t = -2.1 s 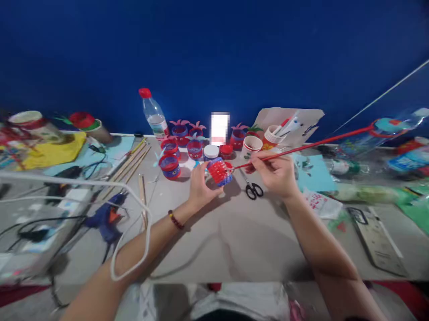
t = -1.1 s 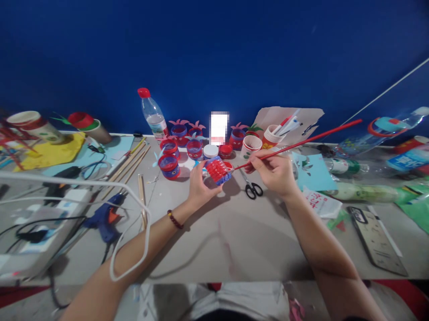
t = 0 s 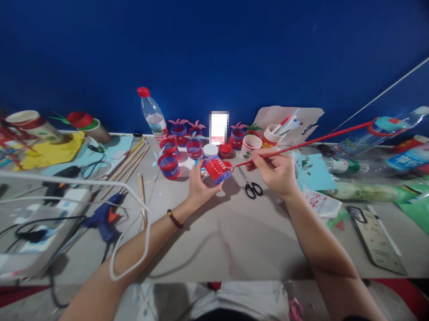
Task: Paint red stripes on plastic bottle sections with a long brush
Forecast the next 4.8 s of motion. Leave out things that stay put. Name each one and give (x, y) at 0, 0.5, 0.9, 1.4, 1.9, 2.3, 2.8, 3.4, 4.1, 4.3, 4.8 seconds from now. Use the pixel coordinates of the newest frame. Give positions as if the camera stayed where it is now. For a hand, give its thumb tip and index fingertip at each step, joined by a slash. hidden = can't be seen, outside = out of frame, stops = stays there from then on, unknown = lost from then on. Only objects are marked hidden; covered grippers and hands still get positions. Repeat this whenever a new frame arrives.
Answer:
long red paintbrush: (302, 144) (289, 150) (291, 153) (285, 155) (289, 150) (297, 142) (292, 147) (284, 147) (293, 141) (283, 147) (282, 145)
left hand: (220, 182)/(206, 161) (222, 182)/(209, 160) (221, 181)/(209, 160) (220, 181)/(209, 159) (220, 184)/(211, 161) (220, 185)/(212, 162) (221, 187)/(215, 164) (221, 186)/(215, 163) (222, 185)/(214, 163) (225, 188)/(215, 164) (225, 190)/(217, 166)
right hand: (252, 157)/(251, 164) (244, 162)/(242, 166) (246, 163)/(242, 169) (243, 165)/(241, 172) (244, 160)/(243, 167) (256, 151)/(253, 155) (248, 156)/(246, 162) (245, 157)/(244, 161) (257, 148)/(255, 154) (245, 158)/(244, 161) (246, 156)/(243, 160)

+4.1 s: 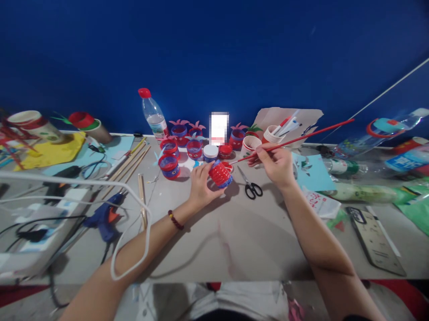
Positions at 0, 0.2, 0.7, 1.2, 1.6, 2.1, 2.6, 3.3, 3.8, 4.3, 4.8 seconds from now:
long red paintbrush: (292, 142) (282, 147) (281, 146) (289, 141) (282, 145) (292, 140) (288, 141) (285, 145) (295, 139) (289, 143) (301, 140)
left hand: (222, 185)/(214, 163) (225, 188)/(215, 164) (225, 190)/(217, 166) (224, 187)/(215, 164) (222, 187)/(214, 164) (222, 185)/(212, 163) (222, 185)/(211, 163) (221, 183)/(210, 162) (222, 182)/(209, 161) (221, 181)/(207, 160) (221, 182)/(206, 160)
right hand: (256, 149)/(254, 154) (245, 159)/(243, 162) (245, 156)/(243, 161) (253, 150)/(251, 155) (246, 156)/(244, 161) (258, 147)/(256, 152) (253, 151)/(251, 157) (248, 157)/(246, 162) (259, 147)/(258, 152) (251, 155)/(248, 161) (261, 147)/(259, 152)

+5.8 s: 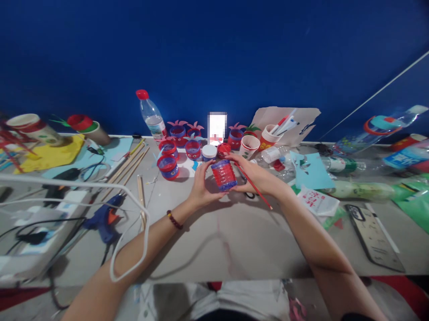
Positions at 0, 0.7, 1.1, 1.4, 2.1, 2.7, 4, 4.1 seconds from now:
long red paintbrush: (249, 180) (295, 147) (283, 147) (277, 149) (281, 144) (277, 151) (281, 147) (283, 145)
left hand: (228, 193)/(213, 162) (225, 186)/(209, 160) (223, 185)/(211, 162) stops
right hand: (231, 188)/(224, 156) (264, 144)/(252, 149) (245, 156)/(244, 157) (239, 159)/(238, 161) (246, 151)/(245, 155) (241, 160)/(239, 162) (245, 156)/(245, 160) (246, 155)/(247, 158)

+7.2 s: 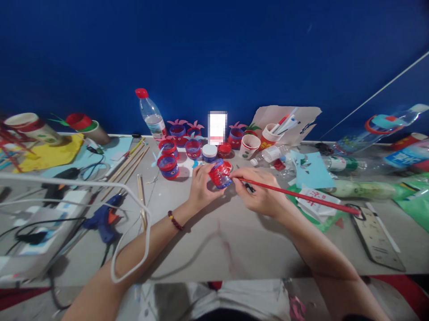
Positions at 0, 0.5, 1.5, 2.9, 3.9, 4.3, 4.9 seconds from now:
long red paintbrush: (293, 193) (318, 130) (246, 130) (242, 132) (239, 133) (247, 126) (240, 133)
right hand: (237, 180)/(231, 180) (260, 139)/(257, 142) (234, 135)/(231, 137) stops

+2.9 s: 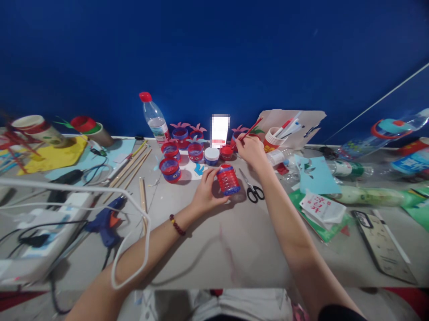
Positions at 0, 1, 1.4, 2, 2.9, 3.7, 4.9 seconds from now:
long red paintbrush: (245, 136) (242, 137) (250, 130) (243, 137) (248, 134) (282, 123) (277, 147)
right hand: (238, 140)/(236, 142) (237, 140)/(236, 141) (237, 139)/(235, 142) (237, 140)/(235, 141) (238, 138)/(235, 140) (254, 123)/(254, 133) (246, 159)/(248, 163)

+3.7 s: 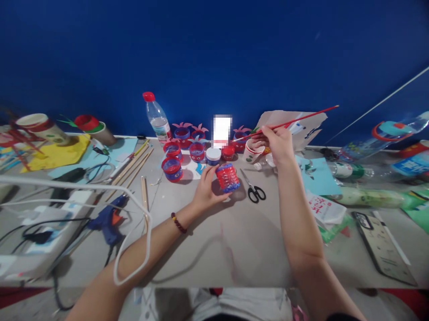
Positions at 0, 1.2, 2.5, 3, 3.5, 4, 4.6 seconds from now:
long red paintbrush: (284, 124) (279, 147) (283, 146) (285, 146) (292, 144) (288, 144) (282, 148)
right hand: (256, 124)/(256, 133) (249, 159)/(250, 163) (259, 154)/(257, 158) (252, 156)/(252, 160) (260, 153)/(259, 156) (257, 154)/(256, 157) (250, 159)/(250, 163)

